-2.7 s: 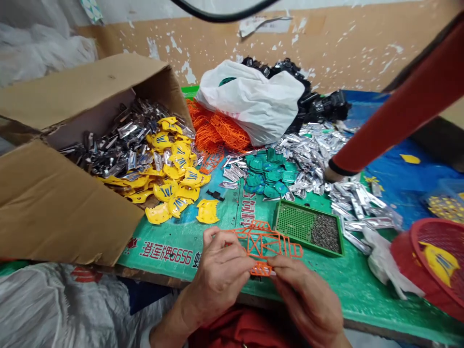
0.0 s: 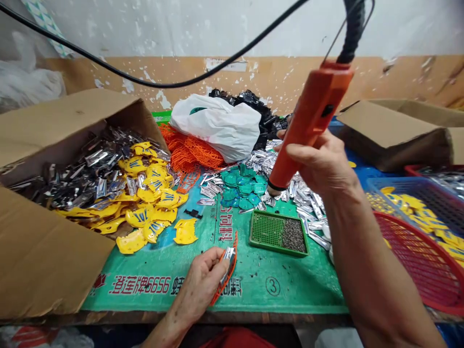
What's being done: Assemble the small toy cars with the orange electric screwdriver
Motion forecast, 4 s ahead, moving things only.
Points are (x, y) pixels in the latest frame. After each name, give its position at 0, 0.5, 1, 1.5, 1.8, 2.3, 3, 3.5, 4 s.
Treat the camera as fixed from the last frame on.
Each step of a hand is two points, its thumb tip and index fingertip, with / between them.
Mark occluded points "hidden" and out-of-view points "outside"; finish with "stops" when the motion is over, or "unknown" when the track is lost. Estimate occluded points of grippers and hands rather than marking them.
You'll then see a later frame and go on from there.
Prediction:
orange electric screwdriver: (308, 124) (304, 172) (297, 178) (293, 181) (299, 179) (302, 200) (297, 197) (301, 205) (318, 209)
left hand: (233, 256)/(231, 269) (238, 257)/(237, 267) (237, 259)/(238, 266) (238, 257)/(237, 267) (238, 257)/(239, 263) (239, 256)/(239, 261) (239, 257)/(240, 260) stops
right hand: (285, 144)/(289, 127) (263, 188)/(272, 193) (258, 195)/(267, 198) (255, 197)/(266, 205) (258, 195)/(267, 199) (272, 212)/(285, 177) (255, 219)/(264, 192) (253, 227)/(265, 192) (249, 233)/(262, 201)

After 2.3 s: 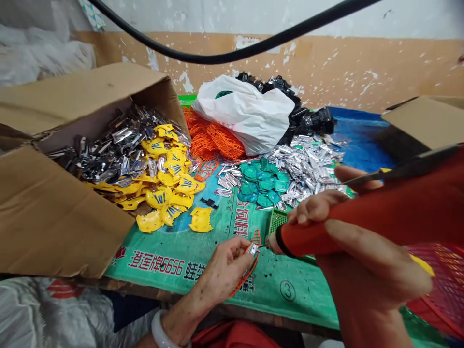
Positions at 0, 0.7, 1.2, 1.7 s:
orange electric screwdriver: (388, 211) (374, 205) (384, 216) (402, 223)
right hand: (327, 218)/(346, 178) (296, 221)/(307, 192) (293, 231)/(312, 192) (286, 236)/(307, 202)

